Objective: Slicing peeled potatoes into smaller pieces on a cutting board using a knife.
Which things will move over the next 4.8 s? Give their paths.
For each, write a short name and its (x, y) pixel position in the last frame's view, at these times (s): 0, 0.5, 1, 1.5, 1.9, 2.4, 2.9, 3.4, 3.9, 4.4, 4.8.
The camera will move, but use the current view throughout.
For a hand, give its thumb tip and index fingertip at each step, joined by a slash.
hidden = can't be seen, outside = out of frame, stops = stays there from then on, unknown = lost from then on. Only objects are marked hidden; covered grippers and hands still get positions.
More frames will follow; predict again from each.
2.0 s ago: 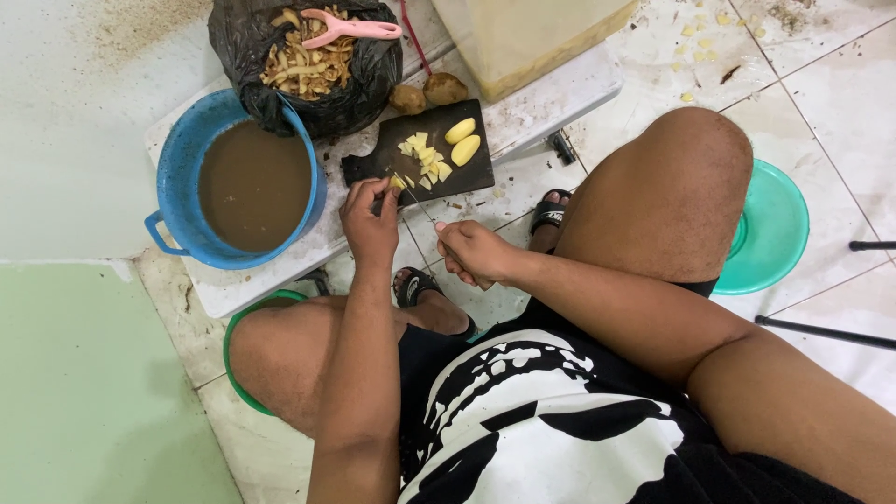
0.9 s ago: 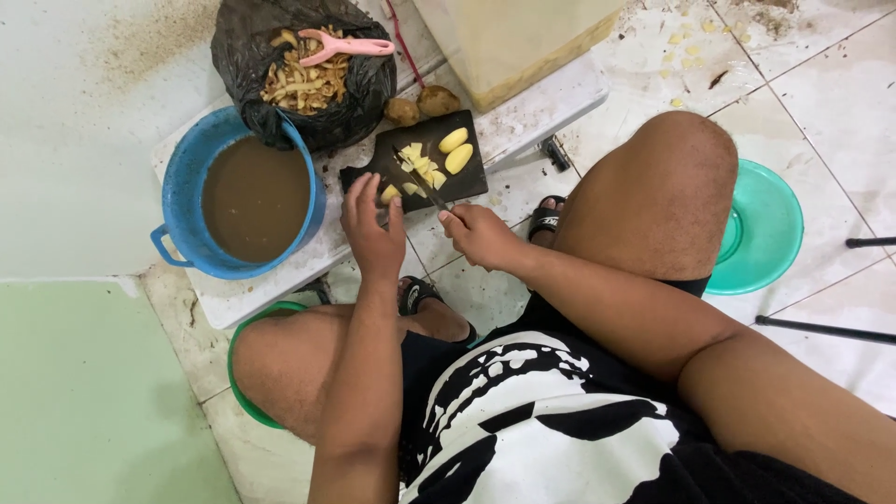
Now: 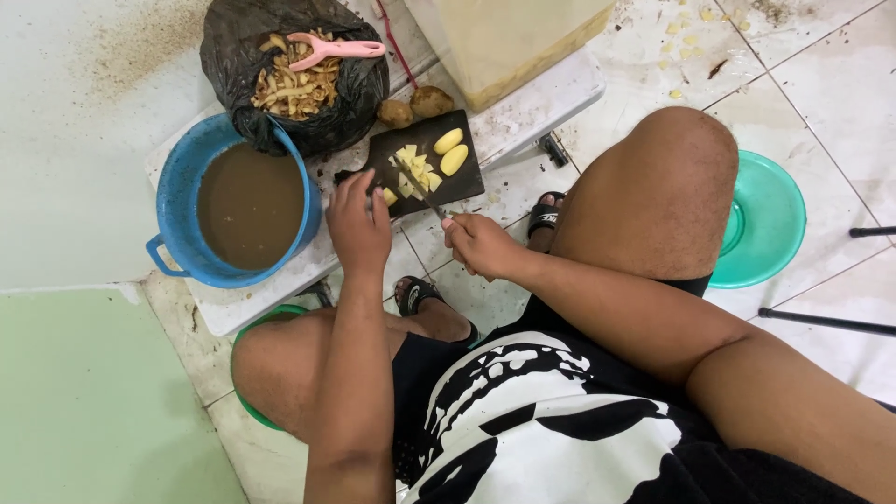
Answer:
kitchen knife: (427, 199) (420, 222) (418, 220) (418, 216) (414, 213) (417, 220) stops
left hand: (375, 188)/(374, 170) (392, 198)/(385, 189) (389, 198)/(384, 189) (391, 200)/(386, 191) (386, 196)/(381, 187) (383, 200)/(380, 192) stops
right hand: (454, 226)/(449, 248) (446, 243)/(444, 271) (445, 242)/(445, 269) (445, 240)/(444, 266) (443, 241)/(443, 264) (447, 245)/(445, 269) (442, 243)/(443, 268) (440, 241)/(436, 263) stops

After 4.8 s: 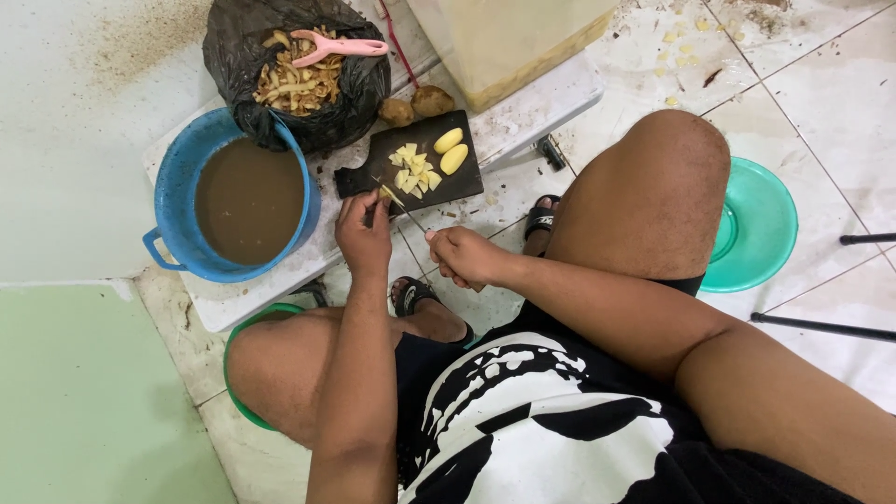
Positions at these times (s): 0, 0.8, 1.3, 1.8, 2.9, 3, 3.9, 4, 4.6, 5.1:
kitchen knife: (413, 220) (415, 215) (410, 217) (408, 216) (434, 207) (436, 213) (417, 227) stops
left hand: (384, 200)/(379, 196) (383, 199)/(380, 194) (383, 197)/(380, 196) (377, 199)/(377, 194) (432, 205)/(414, 181) (435, 205)/(415, 182) (385, 201)/(383, 193) stops
right hand: (441, 240)/(436, 263) (442, 237)/(439, 261) (438, 240)/(435, 264) (433, 236)/(431, 259) (441, 224)/(451, 238) (443, 228)/(452, 244) (443, 248)/(441, 278) stops

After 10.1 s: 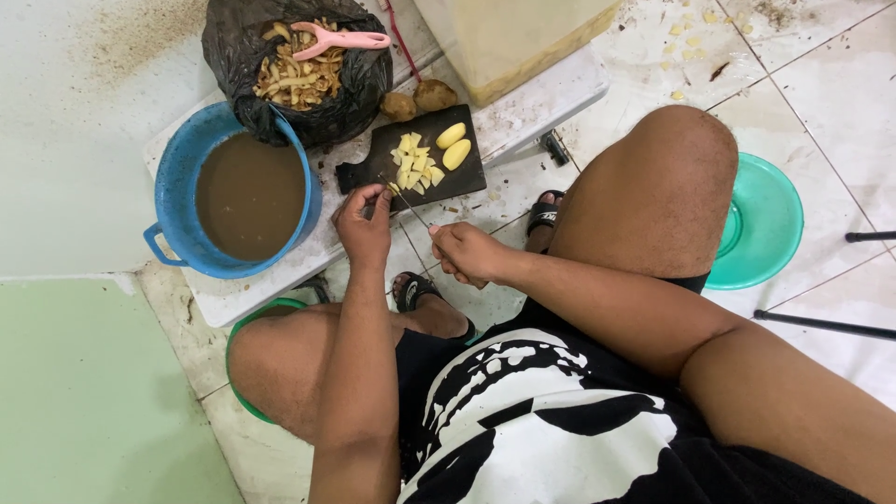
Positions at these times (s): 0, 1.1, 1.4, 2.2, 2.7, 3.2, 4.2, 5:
kitchen knife: (413, 211) (417, 183) (428, 197) (418, 207) (418, 216) stops
left hand: (386, 191)/(384, 190) (380, 189)/(370, 173) (434, 198)/(420, 181) (386, 191)/(384, 181) (388, 190)/(385, 190) stops
right hand: (441, 233)/(438, 260) (436, 203)/(447, 224) (436, 213)/(452, 223) (444, 229)/(438, 249) (444, 240)/(442, 263) stops

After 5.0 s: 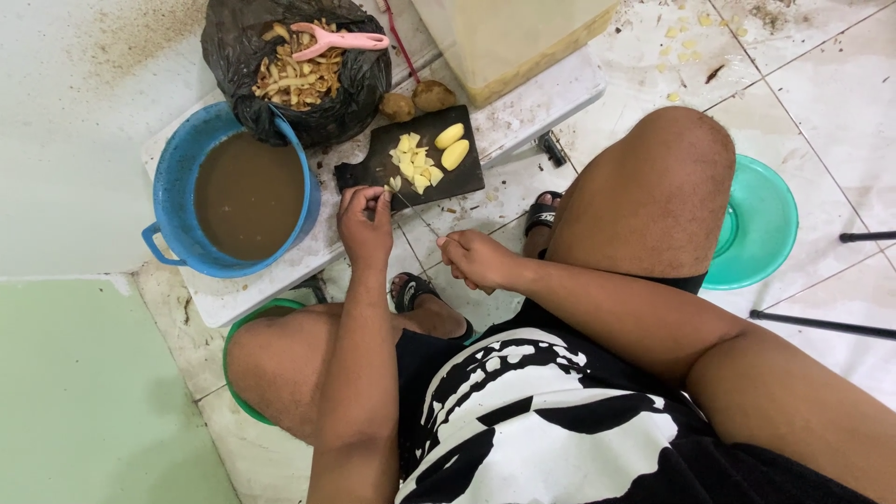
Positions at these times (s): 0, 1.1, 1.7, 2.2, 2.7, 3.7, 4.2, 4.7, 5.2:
kitchen knife: (423, 220) (414, 213) (421, 222) (420, 222) (417, 215) (454, 205) (483, 133) (477, 135) (428, 216)
whole peeled potato: (455, 154) (455, 154) (455, 154) (455, 154) (455, 154) (455, 154) (457, 140) (406, 166) (357, 190)
left hand: (386, 194)/(384, 193) (384, 194)/(382, 193) (387, 194)/(385, 193) (386, 194)/(385, 194) (384, 197)/(384, 193) (436, 195)/(418, 167) (467, 163)/(456, 143) (451, 156)/(454, 134) (351, 195)/(351, 181)
right hand: (450, 242)/(447, 267) (438, 233)/(439, 259) (447, 245)/(450, 269) (447, 243)/(448, 268) (446, 241)/(445, 262) (476, 234)/(488, 231) (502, 179)/(506, 197) (492, 178)/(491, 198) (451, 227)/(447, 248)

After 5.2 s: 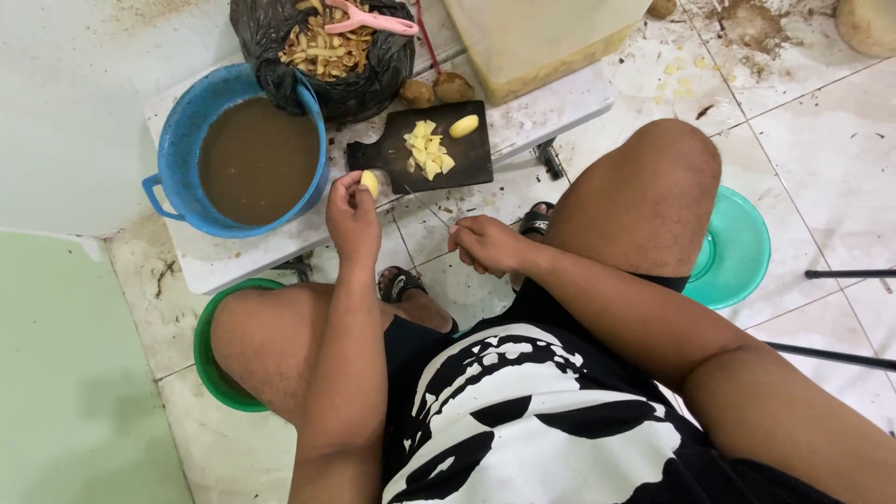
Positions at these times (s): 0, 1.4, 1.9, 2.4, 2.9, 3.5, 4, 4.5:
kitchen knife: (438, 217) (438, 205) (436, 206) (439, 209) (439, 203) (437, 208) (433, 200) (437, 206)
whole peeled potato: (368, 185) (403, 175) stops
left hand: (361, 189)/(362, 175) (401, 181)/(402, 165) stops

